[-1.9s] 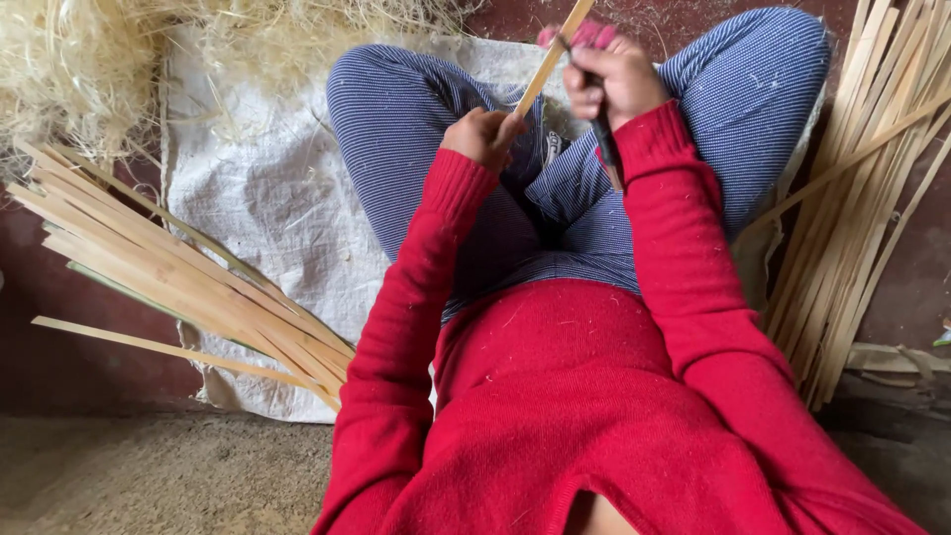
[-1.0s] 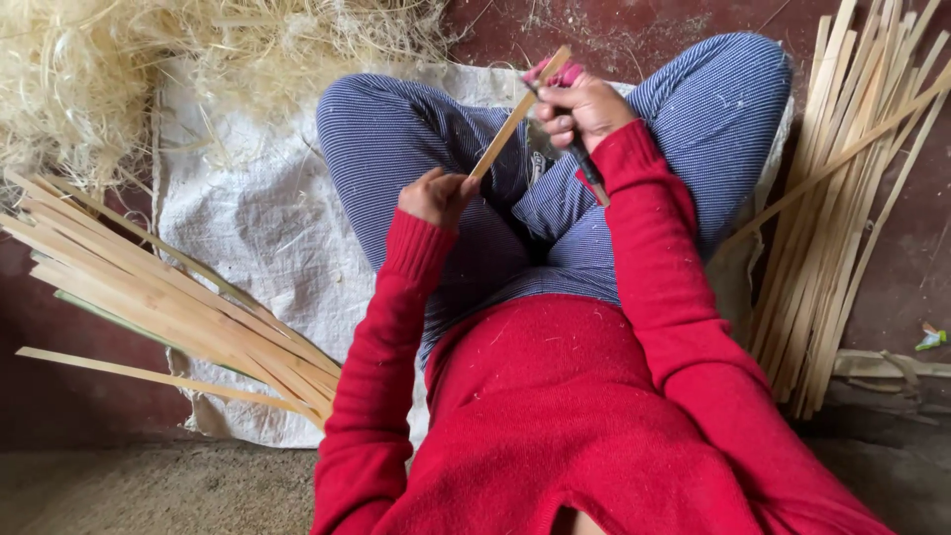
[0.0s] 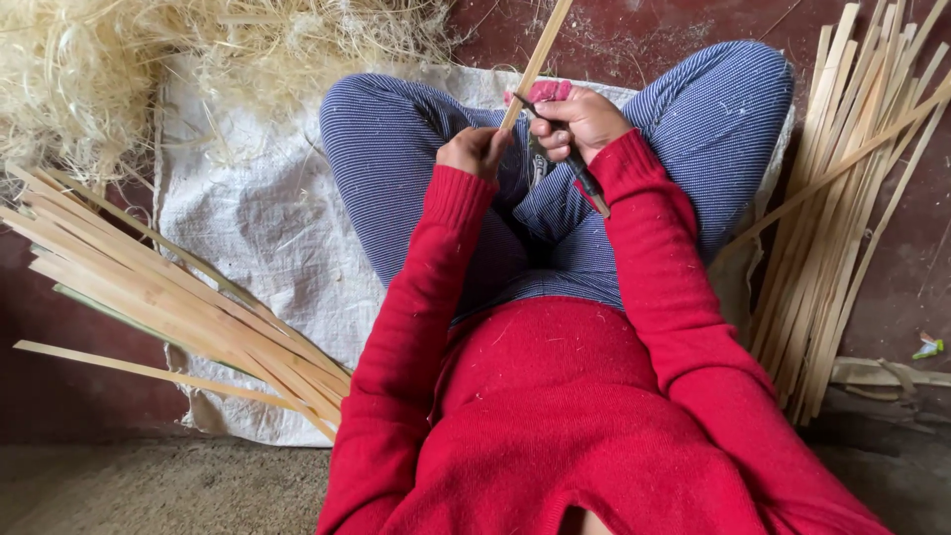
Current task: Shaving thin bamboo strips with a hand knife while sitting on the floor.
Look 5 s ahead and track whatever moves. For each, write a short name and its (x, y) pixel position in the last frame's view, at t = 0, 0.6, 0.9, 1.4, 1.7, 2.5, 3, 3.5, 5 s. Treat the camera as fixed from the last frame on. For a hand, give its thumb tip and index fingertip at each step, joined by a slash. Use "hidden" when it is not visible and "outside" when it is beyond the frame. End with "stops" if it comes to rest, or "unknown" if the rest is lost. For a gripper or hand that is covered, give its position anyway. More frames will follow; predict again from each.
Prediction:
thin bamboo strip: (532, 71) (508, 131) (515, 82) (511, 116) (519, 88) (505, 140) (510, 109) (498, 110) (499, 96)
dark-handled knife: (574, 159) (588, 134) (564, 169) (575, 144) (552, 182) (567, 155) (564, 162) (576, 145) (564, 169)
left hand: (508, 132)/(505, 138) (484, 191)/(484, 196) (498, 147)/(497, 163) (492, 170)/(494, 184) (498, 149)/(493, 165) (487, 190)/(488, 197) (497, 147)/(496, 148) (484, 157)/(486, 160) (487, 142)/(487, 145)
right hand: (533, 112)/(523, 101) (558, 79)/(563, 74) (525, 121)/(513, 113) (543, 89)/(538, 78) (505, 142)/(488, 128) (530, 105)/(524, 89) (520, 116)/(513, 112) (551, 89)/(530, 81) (522, 121)/(508, 114)

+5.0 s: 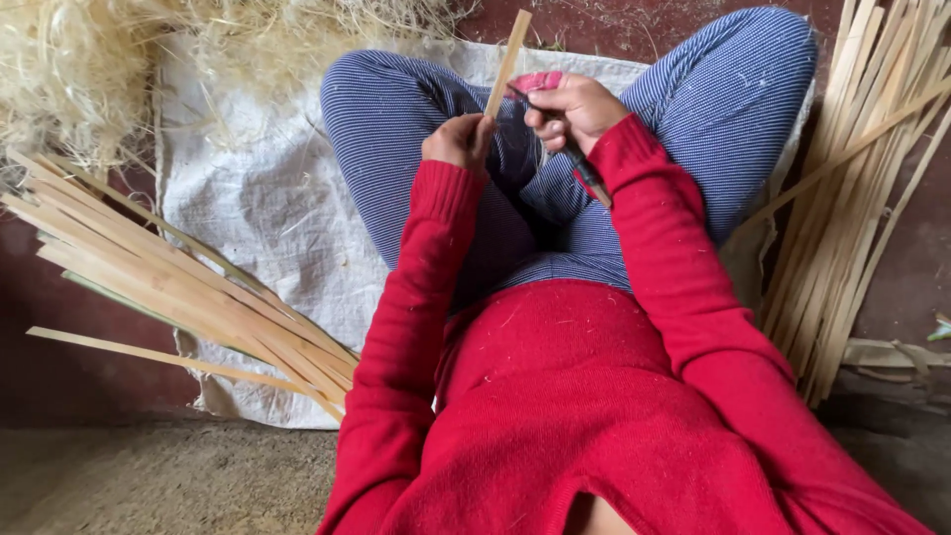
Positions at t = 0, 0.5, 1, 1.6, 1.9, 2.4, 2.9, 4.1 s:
thin bamboo strip: (504, 74) (509, 106) (515, 93) (498, 74) (528, 94) (528, 76) (528, 98) (521, 86)
dark-handled knife: (571, 150) (583, 132) (583, 136) (578, 132) (583, 121) (564, 163) (582, 127) (562, 153)
left hand: (491, 123)/(491, 127) (494, 148)/(497, 153) (500, 147)/(497, 149) (490, 131)/(490, 136) (498, 150)/(493, 157) (497, 142)/(493, 152) (497, 160)/(491, 165) (489, 157)/(485, 173)
right hand: (528, 101)/(513, 93) (547, 67)/(541, 55) (556, 70)/(557, 66) (552, 64)/(530, 51) (562, 51)/(545, 34) (516, 108)/(503, 101) (549, 67)/(536, 53) (516, 105)/(499, 97)

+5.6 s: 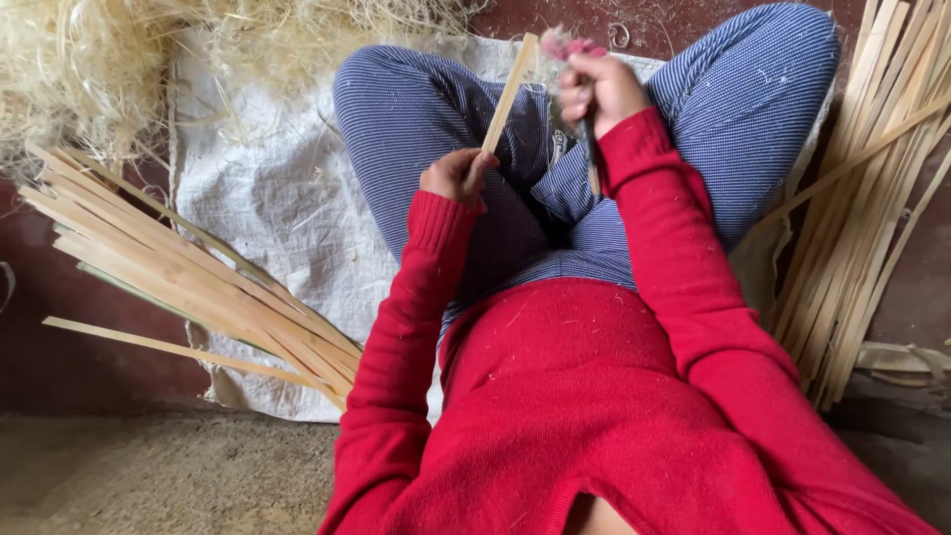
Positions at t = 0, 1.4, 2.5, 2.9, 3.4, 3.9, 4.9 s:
thin bamboo strip: (507, 101) (508, 121) (523, 105) (511, 136) (84, 242) (539, 70) (552, 69)
dark-handled knife: (587, 131) (574, 157) (560, 171) (586, 139) (587, 119) (589, 134) (591, 117)
left hand: (489, 153)/(497, 163) (494, 162)/(494, 165) (491, 169)/(492, 173) (487, 187)/(487, 190) (300, 145)/(289, 134) (439, 85)/(435, 89) (300, 160)/(294, 144)
right hand: (564, 64)/(552, 58) (527, 107)/(512, 102) (509, 128)/(510, 118) (549, 83)/(560, 74) (584, 33)/(576, 47) (604, 43)/(573, 44) (599, 28)/(604, 39)

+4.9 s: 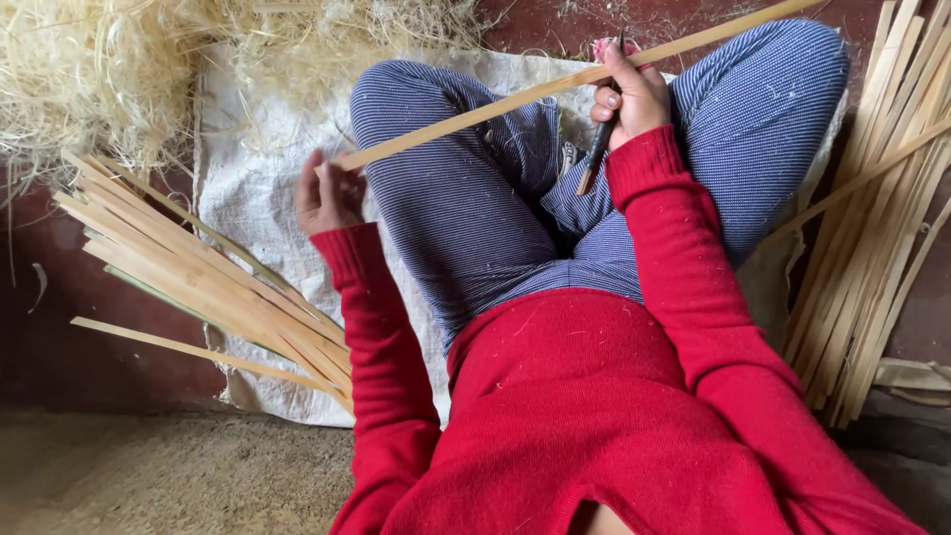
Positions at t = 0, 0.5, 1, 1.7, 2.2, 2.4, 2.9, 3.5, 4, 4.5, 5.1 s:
thin bamboo strip: (565, 83) (567, 102) (536, 45) (545, 49) (549, 68) (547, 76) (559, 80) (549, 84) (551, 80) (535, 126) (548, 86)
dark-handled knife: (603, 129) (596, 140) (581, 127) (578, 159) (586, 162) (583, 168) (593, 165) (584, 152) (579, 170) (598, 150) (584, 173)
left hand: (320, 170)/(315, 155) (555, 126)/(552, 114) (516, 102)/(518, 115) (518, 115)/(527, 104) (539, 121)/(542, 127) (538, 130)/(527, 144) (547, 127)/(535, 150) (517, 139)/(521, 137) (524, 133)/(527, 141) (501, 185)/(505, 185) (520, 156)/(520, 154)
right hand: (611, 43)/(616, 54) (582, 58)/(579, 58) (572, 84)/(567, 87) (549, 108)/(537, 95) (545, 118)/(534, 108) (539, 125)/(531, 113) (547, 121)/(545, 129) (554, 103)/(542, 92) (531, 127)/(515, 118) (555, 98)/(560, 91) (537, 124)/(542, 121)

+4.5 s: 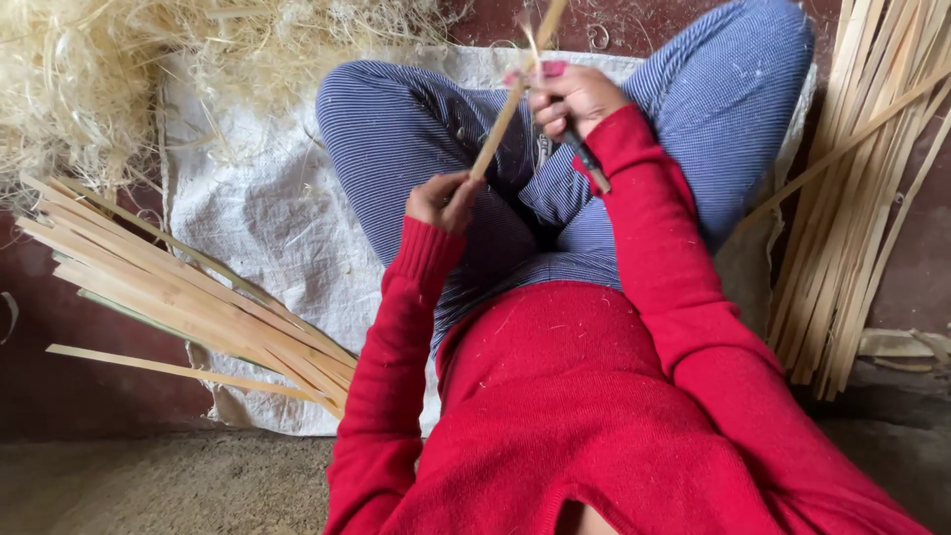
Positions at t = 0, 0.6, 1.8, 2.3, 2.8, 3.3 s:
thin bamboo strip: (505, 116) (516, 74) (538, 121) (547, 152) (518, 194) (552, 132)
dark-handled knife: (572, 137) (558, 161) (695, 39) (685, 49) (670, 57) (670, 48)
left hand: (475, 179)/(479, 178) (493, 148)/(493, 146) (458, 170)/(456, 142) (528, 109)/(517, 112) (486, 65)/(462, 23) (505, 230)/(503, 230)
right hand: (525, 86)/(529, 78) (507, 114)/(512, 110) outside outside outside outside

